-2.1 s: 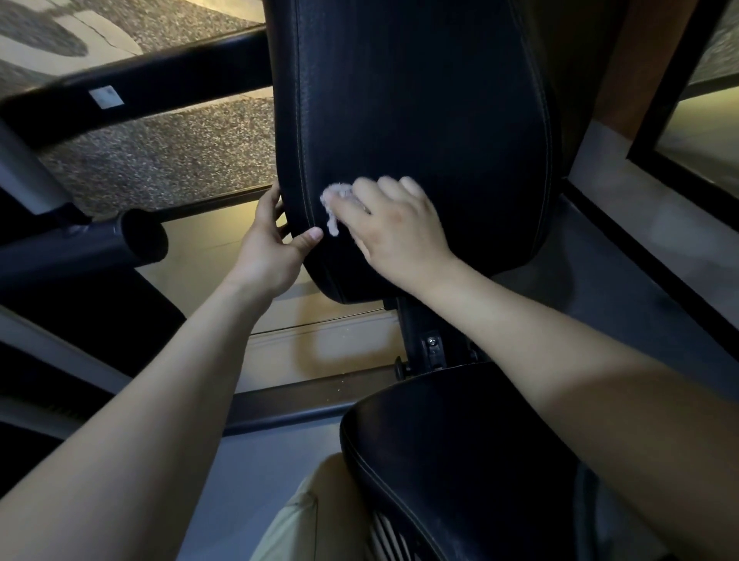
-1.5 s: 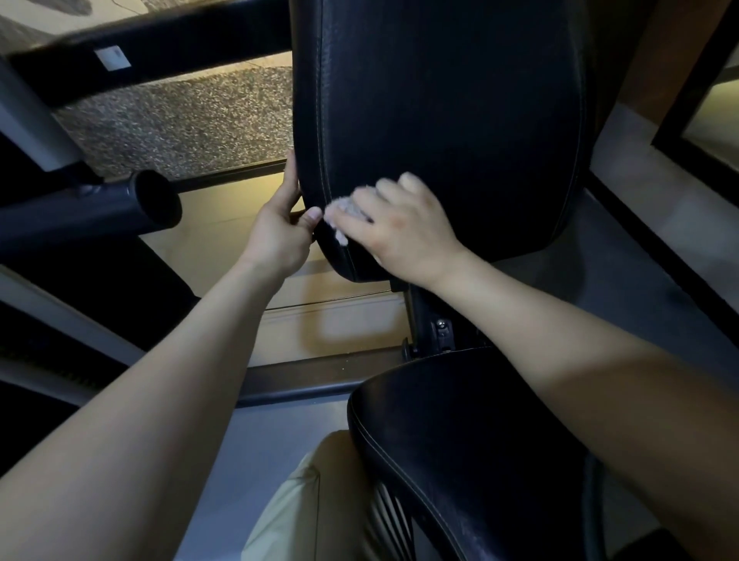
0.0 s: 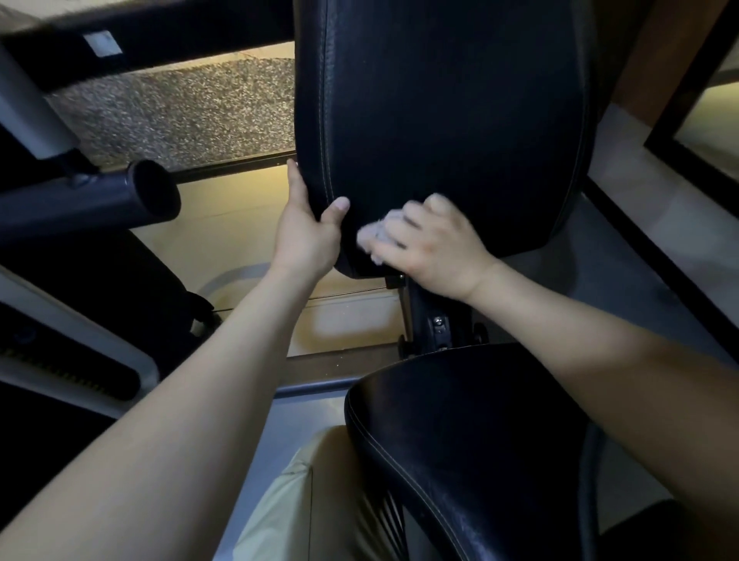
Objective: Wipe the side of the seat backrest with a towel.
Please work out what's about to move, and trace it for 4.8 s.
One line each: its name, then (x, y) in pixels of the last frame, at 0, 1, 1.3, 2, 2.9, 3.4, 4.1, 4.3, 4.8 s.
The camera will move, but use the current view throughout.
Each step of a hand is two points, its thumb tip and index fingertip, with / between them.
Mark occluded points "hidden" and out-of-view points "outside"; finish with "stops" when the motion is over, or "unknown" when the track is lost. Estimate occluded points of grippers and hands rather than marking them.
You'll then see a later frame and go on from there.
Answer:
small light gray towel: (376, 235) (397, 188) (357, 56) (404, 192) (444, 103) (373, 99) (456, 212) (501, 197) (523, 180)
left hand: (340, 201)/(294, 157) (337, 198)/(299, 157) (337, 200)/(300, 154) (365, 189)/(360, 111) (377, 211)/(377, 135) (362, 217)/(331, 134) (403, 205)/(421, 136) (412, 212)/(429, 137) (419, 213)/(425, 138)
right hand: (388, 225)/(382, 236) (419, 191)/(397, 176) (378, 52)/(363, 27) (428, 198)/(413, 179) (469, 102)/(470, 71) (393, 114)/(381, 94) (464, 220)/(468, 194) (511, 206)/(505, 184) (543, 198)/(542, 159)

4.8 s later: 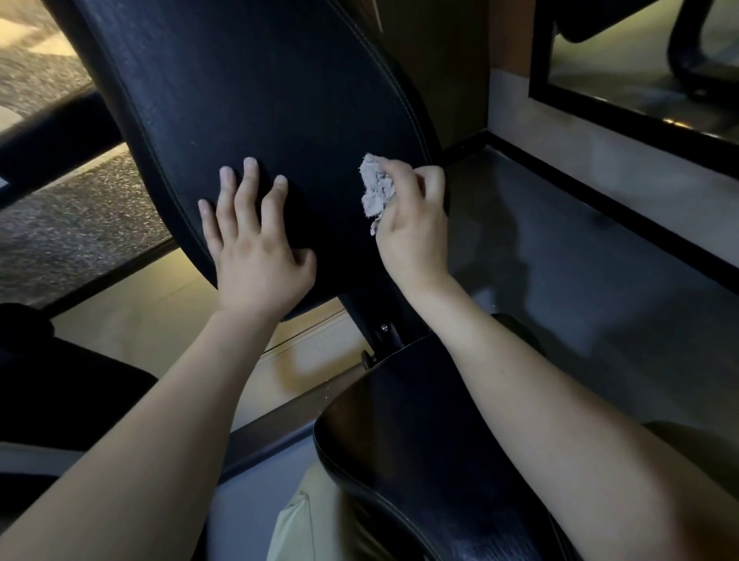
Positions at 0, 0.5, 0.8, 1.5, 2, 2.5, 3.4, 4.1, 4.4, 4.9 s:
small light gray towel: (375, 187) (348, 169) (349, 165) (295, 162) (301, 95) (305, 41) (396, 155) (413, 191) (423, 211) (411, 247)
left hand: (300, 247)/(274, 181) (301, 246)/(271, 180) (301, 246)/(271, 179) (299, 248)/(258, 172) (292, 253)/(256, 174) (286, 250)/(259, 177) (302, 195)/(306, 134) (310, 224)/(301, 159) (308, 256)/(293, 190) (307, 257)/(293, 192)
right hand: (398, 197)/(385, 163) (338, 203)/(336, 173) (351, 173)/(357, 134) (305, 181)/(297, 147) (311, 112)/(307, 77) (314, 62)/(309, 27) (398, 162)/(406, 138) (414, 196)/(422, 180) (423, 212)/(431, 207) (421, 252)/(419, 248)

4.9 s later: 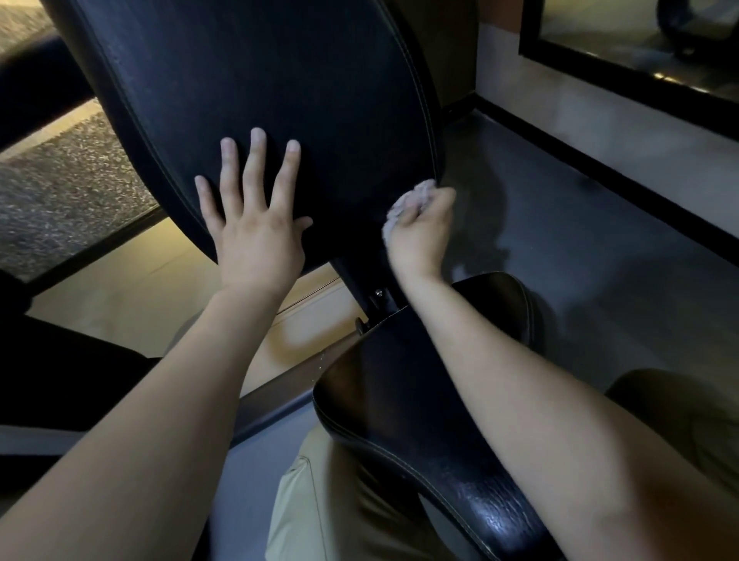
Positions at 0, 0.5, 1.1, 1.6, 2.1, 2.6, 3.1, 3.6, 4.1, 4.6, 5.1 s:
small light gray towel: (408, 205) (388, 217) (413, 197) (401, 180) (374, 195) (403, 131) (349, 168) (363, 131) (334, 120) (253, 167) (257, 92)
left hand: (300, 217)/(283, 143) (298, 216)/(282, 143) (297, 216)/(280, 145) (297, 216)/(279, 143) (297, 217)/(279, 145) (298, 217)/(279, 144) (296, 216)/(279, 143) (297, 218)/(277, 147) (264, 217)/(245, 148) (229, 212)/(186, 147) (230, 214)/(189, 152)
right hand: (418, 210)/(416, 206) (395, 221)/(398, 217) (424, 195)/(430, 191) (401, 184)/(402, 181) (376, 199)/(378, 179) (410, 132)/(414, 117) (356, 167)/(351, 143) (370, 126)/(365, 112) (343, 122)/(338, 108) (260, 183)/(247, 164) (270, 111)/(245, 74)

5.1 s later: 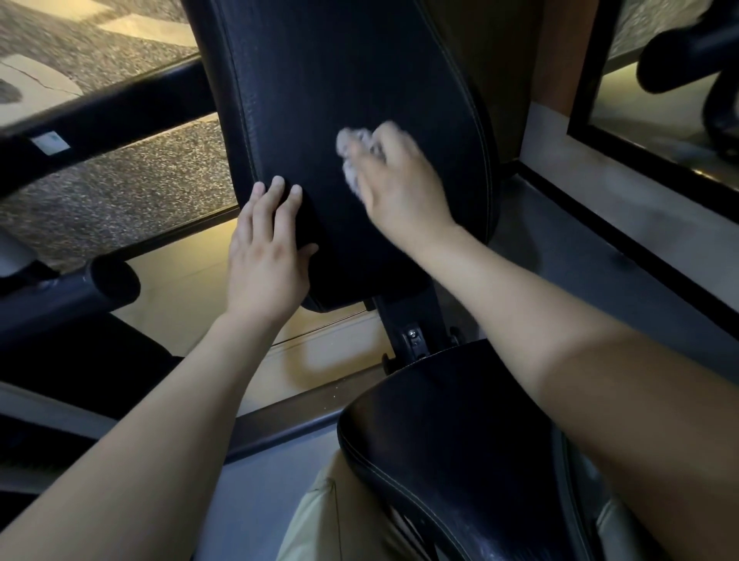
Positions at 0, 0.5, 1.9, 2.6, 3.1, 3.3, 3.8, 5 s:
small light gray towel: (354, 150) (303, 132) (363, 279) (372, 244) (380, 213) (360, 253) (413, 277) (374, 300)
left hand: (306, 244)/(287, 188) (280, 254)/(261, 200) (320, 281)/(253, 240) (315, 280)/(253, 239) (312, 288)/(253, 242) (319, 283)/(256, 240) (332, 277)/(257, 241) (325, 282)/(259, 245)
right hand: (363, 167)/(347, 134) (307, 151)/(293, 121) (351, 286)/(366, 274) (379, 252)/(376, 232) (387, 221)/(388, 202) (370, 269)/(363, 242) (419, 276)/(427, 275) (383, 305)/(391, 298)

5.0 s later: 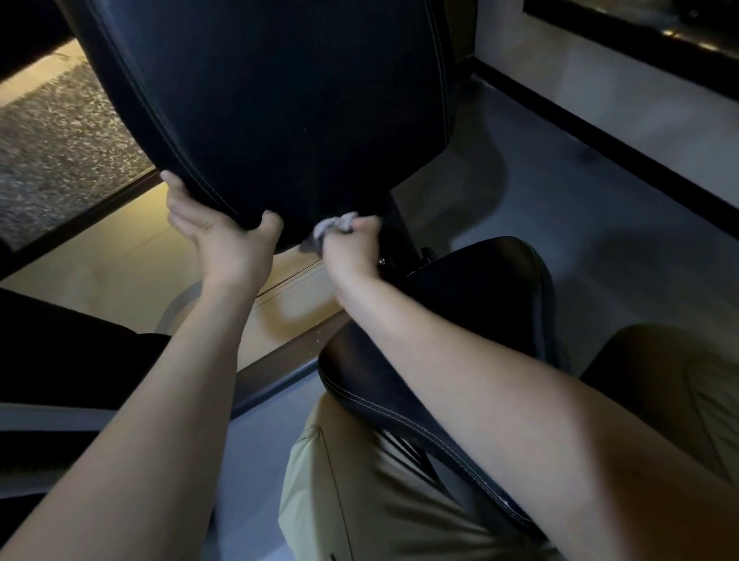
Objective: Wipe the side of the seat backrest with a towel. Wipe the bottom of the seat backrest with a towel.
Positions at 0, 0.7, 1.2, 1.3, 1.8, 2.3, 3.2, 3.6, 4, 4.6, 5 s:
small light gray towel: (330, 228) (388, 195) (299, 240) (321, 234) (305, 243) (282, 256) (249, 230) (277, 213) (272, 223) (328, 148) (290, 136)
left hand: (268, 215)/(173, 182) (268, 215)/(168, 182) (265, 218)/(175, 181) (261, 221)/(173, 182) (307, 245)/(312, 249) (282, 264)/(284, 260) (264, 247)/(234, 233) (273, 240)/(271, 225) (258, 235)/(255, 226) (310, 158)/(317, 144) (259, 149)/(275, 124)
right hand: (341, 232)/(349, 223) (416, 196)/(405, 200) (304, 252)/(301, 245) (321, 249)/(320, 239) (312, 250)/(317, 242) (291, 259)/(296, 252) (347, 307)/(365, 302) stops

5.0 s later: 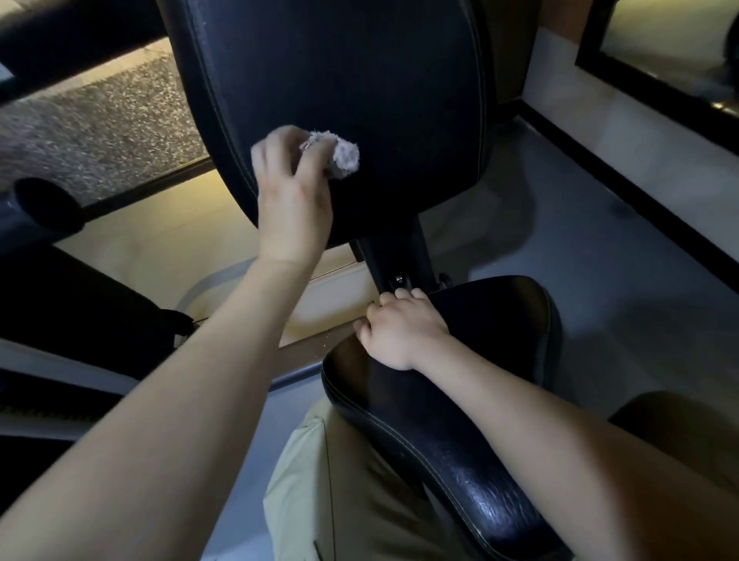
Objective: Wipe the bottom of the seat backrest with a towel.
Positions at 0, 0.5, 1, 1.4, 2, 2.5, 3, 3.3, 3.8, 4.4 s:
small light gray towel: (336, 154) (232, 72) (290, 209) (253, 203) (180, 129) (252, 228) (362, 155) (487, 148) (495, 144) (497, 66)
left hand: (307, 161)/(324, 141) (213, 103)/(213, 72) (274, 233)/(275, 205) (251, 232)/(245, 221) (174, 129)/(195, 113) (249, 236)/(248, 224) (342, 142)/(355, 171) (444, 102)/(433, 134) (452, 90)/(457, 24) (451, 88)/(456, 23)
right hand: (361, 317)/(377, 317) (359, 314)/(375, 313) (355, 319)/(376, 317) (358, 299)/(372, 304) (252, 174)/(242, 151) (276, 201)/(259, 185) (357, 186)/(356, 151) (479, 158)/(476, 154) (499, 146)/(490, 150) (508, 63)/(497, 52)

